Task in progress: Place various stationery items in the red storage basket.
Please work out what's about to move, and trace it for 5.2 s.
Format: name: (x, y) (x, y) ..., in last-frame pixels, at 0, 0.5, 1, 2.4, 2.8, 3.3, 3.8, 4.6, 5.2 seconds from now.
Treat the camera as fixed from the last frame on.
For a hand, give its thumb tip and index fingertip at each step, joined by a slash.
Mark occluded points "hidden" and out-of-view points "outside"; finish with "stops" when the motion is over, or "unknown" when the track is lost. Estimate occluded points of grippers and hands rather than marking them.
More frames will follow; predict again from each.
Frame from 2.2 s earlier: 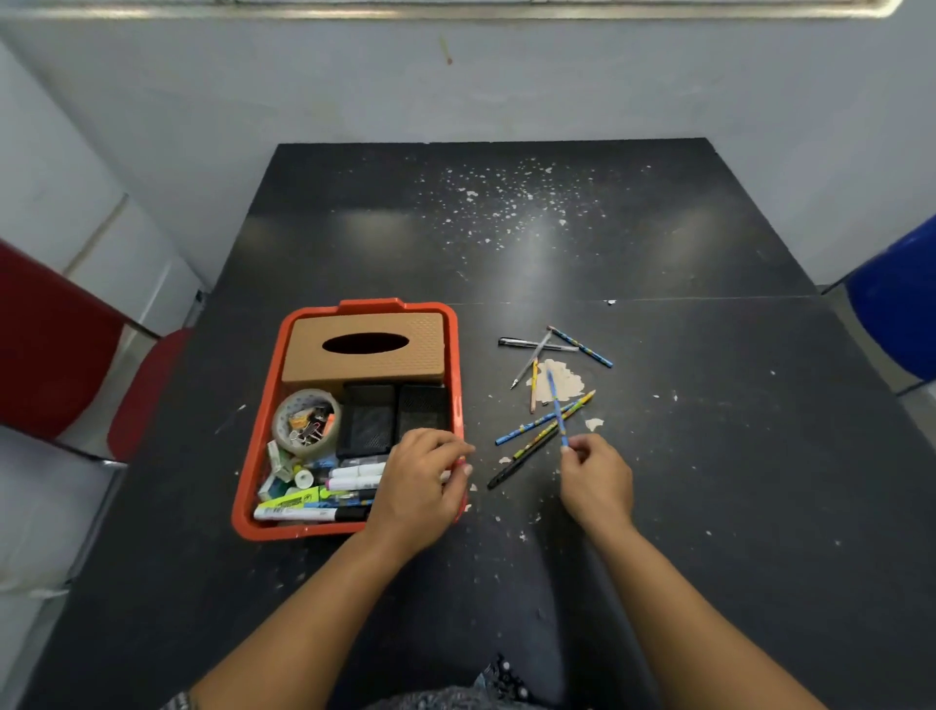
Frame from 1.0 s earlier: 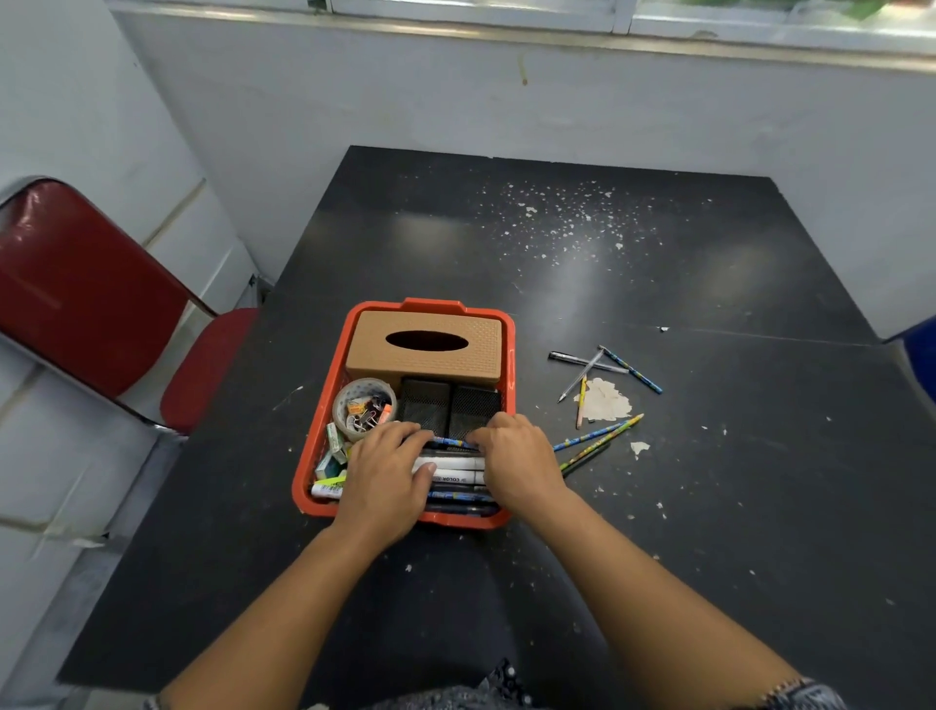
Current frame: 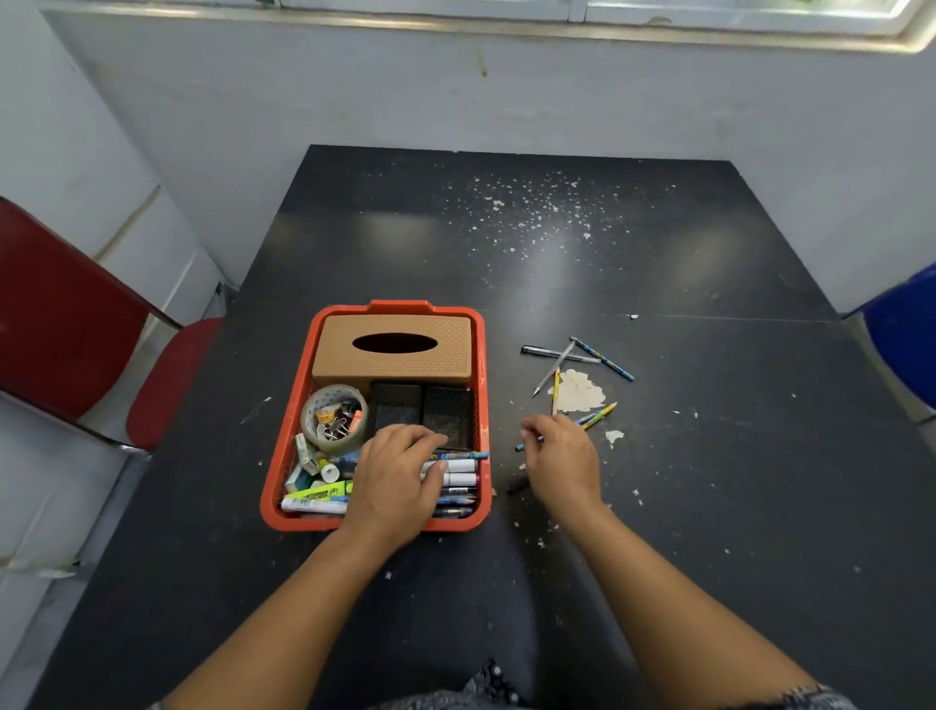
blue patterned pencil: (442, 455) (442, 455) (442, 455) (442, 455) (442, 455) (398, 452) (426, 452) stops
short yellow pencil: (556, 391) (556, 391) (558, 383) (344, 485) (316, 500) (361, 491) stops
black pen: (521, 485) (521, 485) (521, 485) (521, 485) (521, 485) (521, 485) (540, 463) (540, 466) (422, 453)
left hand: (439, 463)/(439, 439) (482, 446)/(473, 421) (488, 446)/(476, 421) (282, 497)/(283, 462) (283, 498)/(284, 467) (351, 469)/(353, 440) (430, 463)/(431, 440) (434, 458)/(430, 440) (413, 453)/(419, 442)
right hand: (528, 431)/(524, 427) (567, 405)/(565, 402) (569, 399)/(568, 394) (375, 480)/(370, 471) (371, 488)/(364, 482) (420, 439)/(422, 431) (551, 465)/(549, 466) (542, 472)/(536, 465) (440, 457)/(441, 450)

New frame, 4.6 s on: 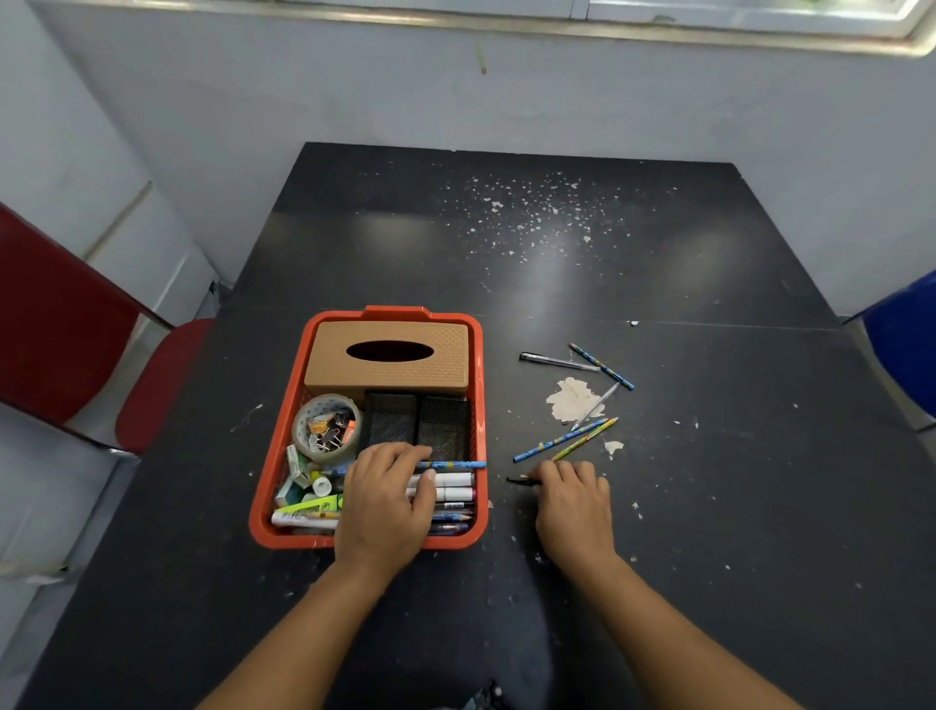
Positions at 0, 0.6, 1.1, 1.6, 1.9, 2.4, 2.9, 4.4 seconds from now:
black pen: (538, 482) (415, 475) (385, 509) stops
blue patterned pencil: (560, 439) (560, 439) (560, 439) (560, 439) (560, 439) (557, 441) (566, 434) (357, 496)
left hand: (428, 474)/(425, 454) (407, 470)/(413, 457) (338, 509)/(347, 494) (365, 499)/(370, 479) (440, 491)/(443, 465) (477, 487)/(469, 464) (474, 482)/(468, 462) (327, 485)/(339, 469)
right hand: (540, 485)/(534, 478) (435, 473)/(436, 466) (469, 451)/(475, 443) (517, 445)/(519, 440) (560, 455)/(555, 451) (550, 438)/(547, 435) (542, 438)/(535, 436) (443, 464)/(425, 459)

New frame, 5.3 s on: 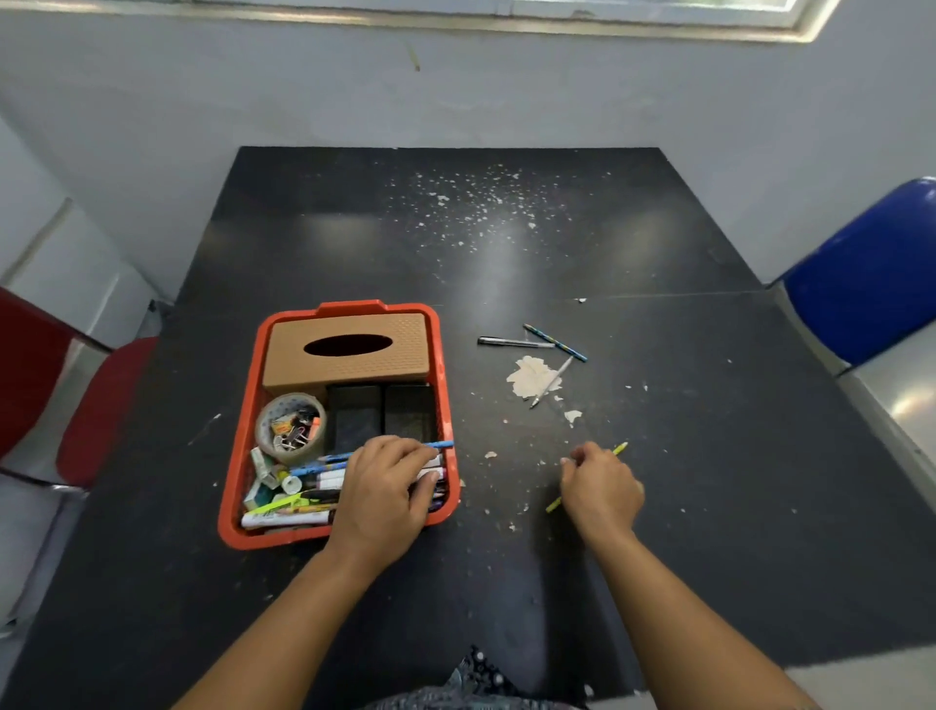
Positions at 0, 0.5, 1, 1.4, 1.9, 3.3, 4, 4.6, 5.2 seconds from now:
yellow-green patterned pencil: (588, 477) (591, 477) (502, 407) (406, 441) (375, 407) (368, 381) stops
clear pen with black cap: (515, 343) (515, 343) (515, 343) (515, 343) (515, 343) (515, 343) (514, 339) (498, 339) (414, 418)
left hand: (429, 477)/(430, 452) (432, 479)/(434, 455) (416, 460)/(424, 434) (384, 440)/(388, 427) (344, 426)/(355, 426) (466, 396)/(452, 373) (463, 390)/(432, 360) (458, 387)/(440, 361) (398, 427)/(400, 419)
right hand: (569, 456)/(574, 458) (584, 487)/(590, 498) (508, 435)/(513, 450) (431, 444)/(430, 451) (448, 420)/(454, 403) (532, 412)/(528, 414) (537, 341)/(534, 344) (515, 346)/(517, 349) (429, 410)/(429, 407)

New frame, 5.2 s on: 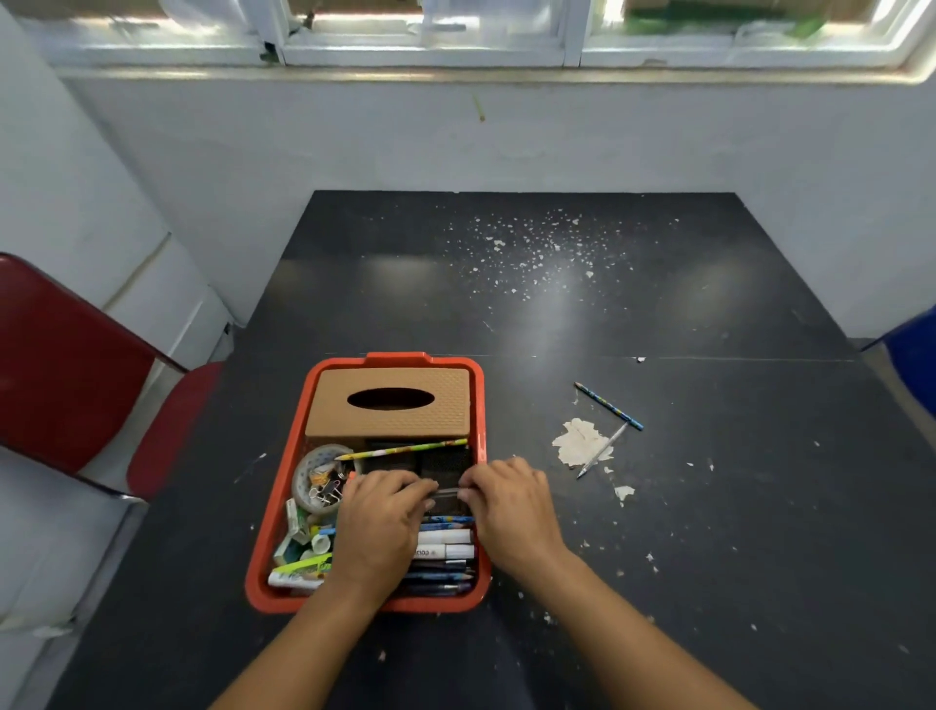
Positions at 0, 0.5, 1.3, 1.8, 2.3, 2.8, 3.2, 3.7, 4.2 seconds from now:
clear pen with black cap: (445, 492) (421, 461) (403, 455) stops
slim grey pen: (601, 451) (601, 451) (601, 451) (603, 447) (595, 447) (484, 450) (438, 490) (432, 467) (434, 461)
left hand: (428, 499)/(432, 488) (391, 470)/(396, 460) (438, 477)/(437, 457) (482, 491)/(480, 477) (483, 495)/(480, 484) (455, 503)/(454, 485) (420, 499)/(425, 485) (401, 474)/(409, 466) (407, 470)/(411, 458)
right hand: (462, 483)/(462, 478) (454, 505)/(468, 465) (483, 485)/(504, 463) (603, 459)/(605, 467) (590, 471)/(599, 479) (510, 479)/(512, 488) (452, 481)/(456, 480) (485, 489)/(484, 488) (488, 490)/(484, 503)

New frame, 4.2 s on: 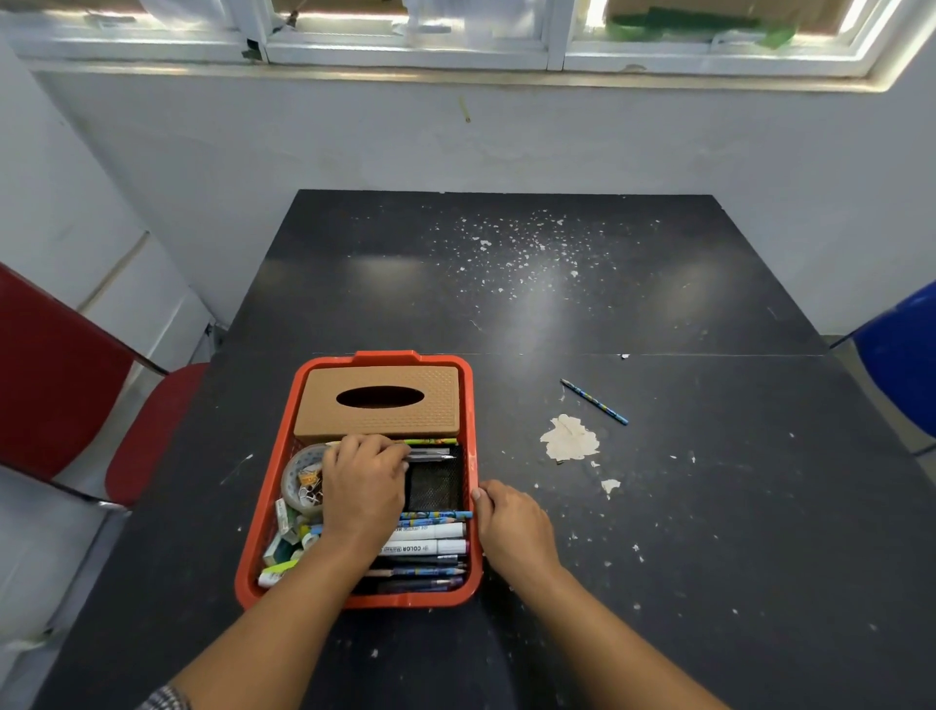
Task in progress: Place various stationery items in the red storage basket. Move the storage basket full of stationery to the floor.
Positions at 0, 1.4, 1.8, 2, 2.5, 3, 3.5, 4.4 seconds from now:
red storage basket: (370, 476) (370, 476) (370, 476) (370, 476) (370, 476) (370, 476) (370, 476) (429, 493)
blue patterned pencil: (420, 514) (420, 514) (420, 514) (420, 514) (420, 514) (420, 514) (420, 514) (400, 594)
short yellow pencil: (374, 572) (374, 572) (374, 572) (374, 572) (374, 572) (374, 572) (374, 572) (384, 604)
black pen: (409, 559) (409, 559) (409, 559) (409, 559) (409, 559) (409, 559) (409, 559) (421, 602)
blue patterned pencil: (411, 523) (411, 523) (411, 523) (411, 523) (411, 523) (411, 523) (411, 523) (418, 562)
yellow-green patterned pencil: (402, 441) (402, 441) (402, 441) (402, 441) (402, 441) (402, 441) (402, 441) (451, 458)
clear pen with black cap: (417, 451) (417, 451) (417, 451) (417, 451) (417, 451) (417, 451) (417, 451) (454, 471)
slim grey pen: (426, 458) (398, 458) (398, 458) (398, 458) (398, 458) (398, 458) (398, 458) (462, 481)
blue patterned pencil: (594, 401) (591, 404) (540, 425) (485, 438) (410, 475) (409, 470) (406, 471) (465, 494)
left hand: (399, 467)/(402, 455) (507, 487)/(503, 471) (510, 478)/(504, 465) (468, 485)/(469, 474) (404, 510)/(390, 482) (416, 507)/(393, 464) (317, 512)/(303, 483) (317, 491)/(335, 490)
right hand: (479, 485)/(476, 498) (614, 419)/(612, 418) (565, 447)/(558, 442) (512, 459)/(507, 456) (437, 466)/(434, 461) (436, 461)/(434, 452) (480, 463)/(488, 452) (538, 507)/(524, 509)

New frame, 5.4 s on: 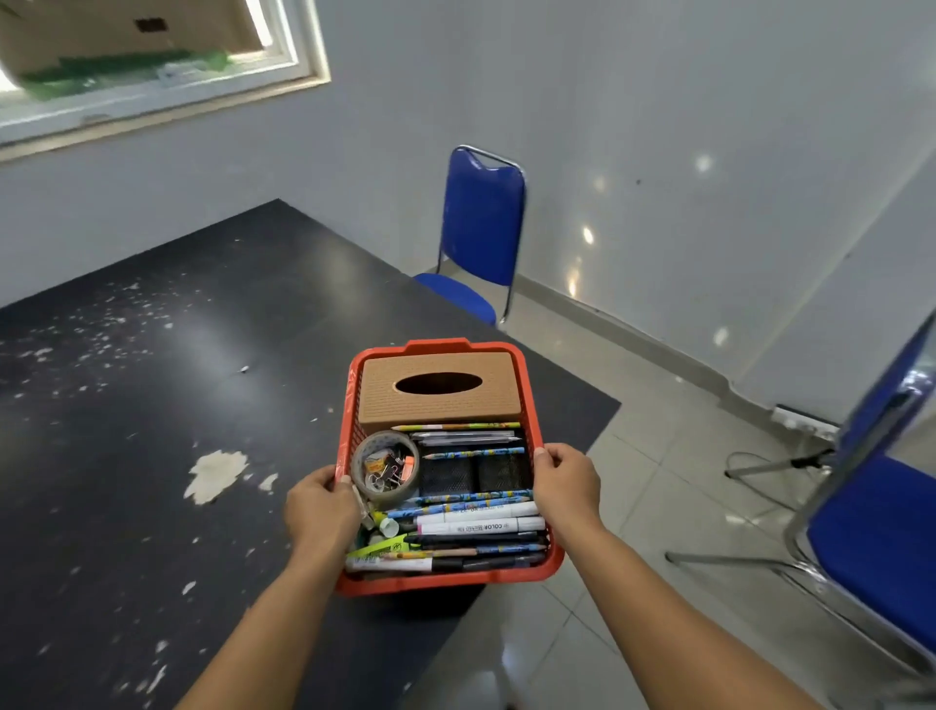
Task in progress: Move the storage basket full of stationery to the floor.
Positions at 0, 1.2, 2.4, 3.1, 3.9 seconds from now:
red storage basket: (446, 463) (684, 336) (755, 279) (719, 322) (673, 386)
blue patterned pencil: (474, 496) (715, 346) (787, 275) (736, 321) (682, 389)
short yellow pencil: (431, 553) (663, 375) (744, 298) (703, 337) (660, 398)
black pen: (471, 539) (695, 378) (767, 300) (721, 339) (671, 401)
blue patterned pencil: (455, 507) (690, 356) (763, 286) (721, 328) (672, 392)
yellow-green patterned pencil: (456, 426) (705, 319) (770, 268) (732, 315) (684, 381)
clear pen with black cap: (464, 435) (708, 326) (772, 273) (733, 319) (683, 384)
slim grey pen: (469, 442) (712, 331) (776, 276) (735, 322) (684, 386)
blue patterned pencil: (474, 454) (710, 343) (773, 286) (732, 329) (682, 392)
left hand: (341, 473)/(351, 470) (611, 309)/(617, 307) (698, 255)/(707, 258) (680, 300)/(681, 304) (646, 371)/(652, 373)
right hand: (547, 450)/(533, 469) (775, 360)/(754, 372) (824, 298)/(809, 301) (769, 340)/(757, 341) (702, 404)/(697, 403)

